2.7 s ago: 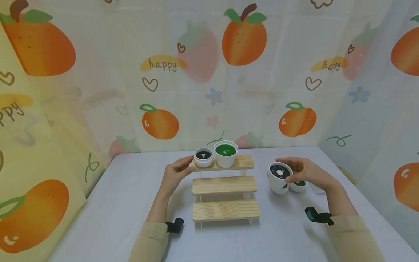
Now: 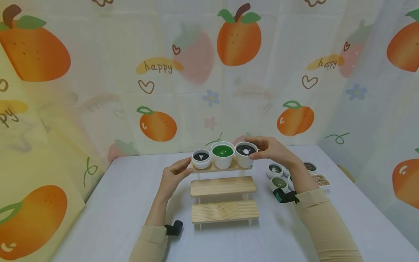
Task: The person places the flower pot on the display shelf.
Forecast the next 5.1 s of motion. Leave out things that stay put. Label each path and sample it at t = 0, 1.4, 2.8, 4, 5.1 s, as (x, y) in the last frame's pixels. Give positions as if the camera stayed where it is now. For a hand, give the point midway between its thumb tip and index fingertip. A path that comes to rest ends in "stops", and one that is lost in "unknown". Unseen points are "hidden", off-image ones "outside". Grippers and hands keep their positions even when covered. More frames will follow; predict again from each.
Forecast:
right hand: (242, 147) (266, 150) (313, 158) (321, 171) (316, 180)

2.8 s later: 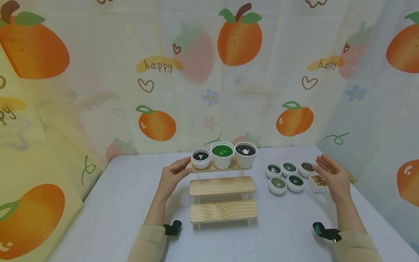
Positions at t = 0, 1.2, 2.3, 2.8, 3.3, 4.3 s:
square white pot with pebbles: (318, 183) (318, 183) (319, 183) (319, 183) (321, 179) (308, 164)
right hand: (313, 159) (320, 172) (315, 180) (315, 180) (317, 176) (304, 161)

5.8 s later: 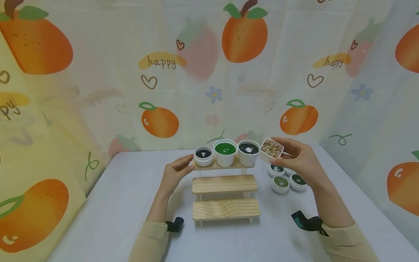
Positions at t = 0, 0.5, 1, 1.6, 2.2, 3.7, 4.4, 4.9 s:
square white pot with pebbles: (271, 151) (251, 157) (233, 168) (217, 178) (210, 181) (206, 180) stops
right hand: (266, 149) (247, 156) (230, 166) (213, 176) (206, 179) (202, 178) (208, 178) (223, 179)

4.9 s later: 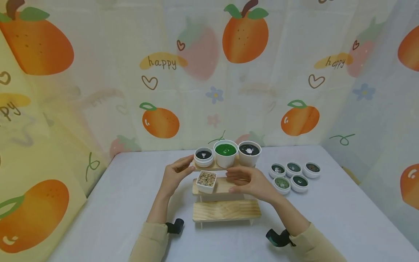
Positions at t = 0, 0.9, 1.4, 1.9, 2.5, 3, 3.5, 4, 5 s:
right hand: (223, 180) (247, 177) (266, 166) (282, 164) (295, 166) (296, 170) (297, 177) (295, 180) (295, 181)

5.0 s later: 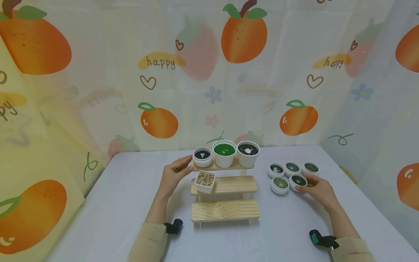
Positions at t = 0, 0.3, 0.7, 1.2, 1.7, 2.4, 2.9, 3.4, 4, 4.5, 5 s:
small round white pot with dark green top: (298, 183) (299, 181) (300, 177) (301, 172) (293, 169) (278, 171) (268, 175) (252, 178) (236, 180) (228, 181) (227, 181)
right hand: (293, 181) (294, 179) (296, 176) (296, 171) (289, 166) (274, 168) (264, 172) (248, 176) (231, 178) (225, 180) (223, 180)

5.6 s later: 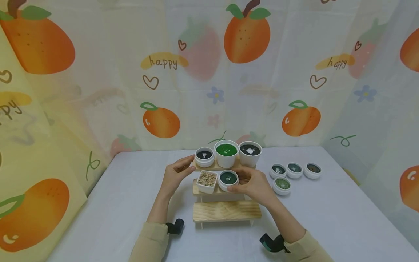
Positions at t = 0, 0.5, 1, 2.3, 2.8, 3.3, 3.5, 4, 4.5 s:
right hand: (224, 179) (225, 179) (234, 178) (271, 170) (278, 170) (280, 173) (280, 175) (278, 180) (277, 183)

